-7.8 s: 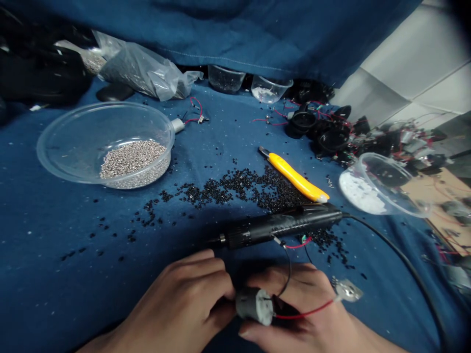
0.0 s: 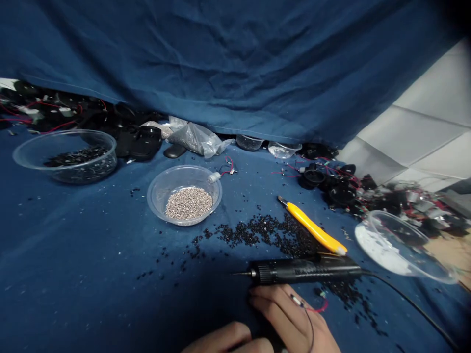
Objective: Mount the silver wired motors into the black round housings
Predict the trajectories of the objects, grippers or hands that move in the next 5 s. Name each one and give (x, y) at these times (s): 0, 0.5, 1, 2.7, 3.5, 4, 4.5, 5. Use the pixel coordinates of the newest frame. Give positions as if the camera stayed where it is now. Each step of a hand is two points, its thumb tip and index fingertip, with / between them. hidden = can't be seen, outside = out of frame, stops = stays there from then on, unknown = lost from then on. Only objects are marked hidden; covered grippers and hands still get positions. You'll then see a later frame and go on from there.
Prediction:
silver motor with red and black wires: hidden outside (290, 350) (285, 333) (288, 351) (293, 350) (299, 348) (306, 347)
right hand: (274, 339)/(250, 306) (270, 323)/(251, 307) (274, 331)/(273, 338) (273, 339)/(273, 336) (266, 344)/(272, 351) unknown

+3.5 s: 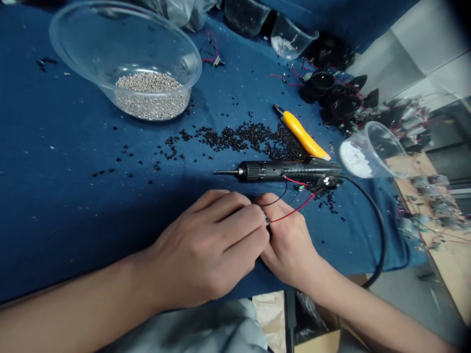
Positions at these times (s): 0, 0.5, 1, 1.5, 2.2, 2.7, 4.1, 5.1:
silver motor with red and black wires: (265, 221) (271, 219) (278, 216) (285, 214) (269, 207) (267, 205) (314, 225) (251, 170)
yellow utility knife: (302, 135) (302, 135) (302, 135) (302, 135) (302, 135) (302, 135) (302, 135) (291, 124)
left hand: (257, 233)/(259, 238) (250, 223)/(260, 248) (252, 219)/(261, 232) (258, 216)/(255, 234) (271, 232)/(270, 223) (259, 225)/(267, 227) (246, 224)/(271, 207) unknown

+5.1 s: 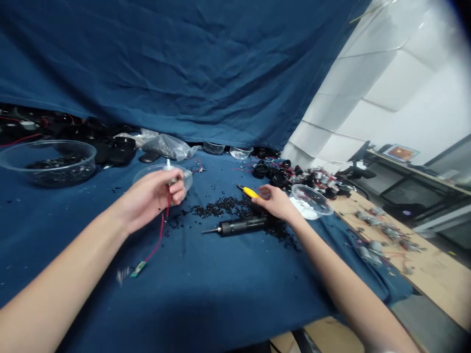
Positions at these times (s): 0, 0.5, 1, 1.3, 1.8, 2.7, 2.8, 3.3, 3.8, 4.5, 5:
silver motor with red and black wires: (220, 223) (209, 215) (209, 218) (209, 218) (208, 217) (204, 216) (215, 228) (209, 221) (208, 222) (210, 223) hidden
yellow utility knife: (252, 194) (263, 182) (248, 218) (247, 220) (246, 221) (247, 221) (244, 214) (250, 225) (249, 225) stops
right hand: (256, 190)/(257, 189) (262, 190)/(266, 191) (245, 217)/(253, 222) (242, 220)/(250, 223) (241, 219)/(252, 224) (239, 217)/(252, 224) (239, 214)/(252, 222) (246, 220)/(255, 227) (243, 220)/(253, 227) stops

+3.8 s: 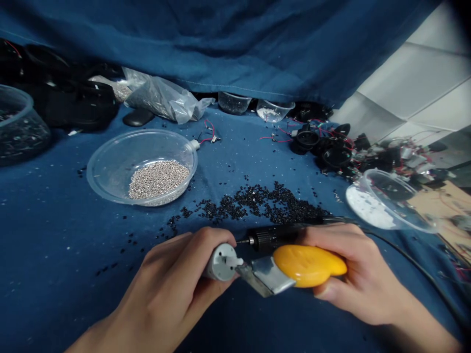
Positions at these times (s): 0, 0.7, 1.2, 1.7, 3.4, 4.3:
silver motor with red and black wires: (222, 263) (225, 269) hidden hidden (229, 279) (221, 271)
yellow utility knife: (301, 267) (302, 267) (301, 275) (288, 233) (313, 250) (299, 273)
left hand: (227, 257)/(234, 255) (240, 276)/(243, 268) unknown
right hand: (311, 296)/(310, 274) (314, 298)/(309, 273) (315, 309)/(306, 275) (287, 256)/(306, 261) (312, 276)/(314, 267) (308, 302)/(308, 279)

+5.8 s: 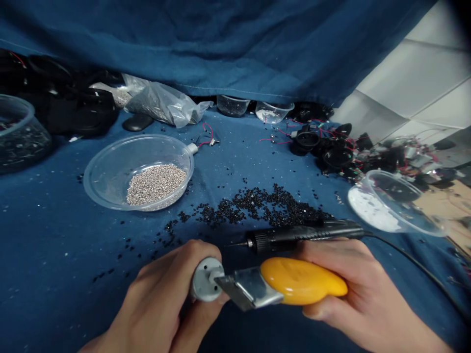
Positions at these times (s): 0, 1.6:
yellow utility knife: (290, 282) (279, 268)
left hand: (208, 272)/(227, 279) (232, 279)/(233, 293)
right hand: (304, 323)/(311, 296) (283, 285)/(304, 272)

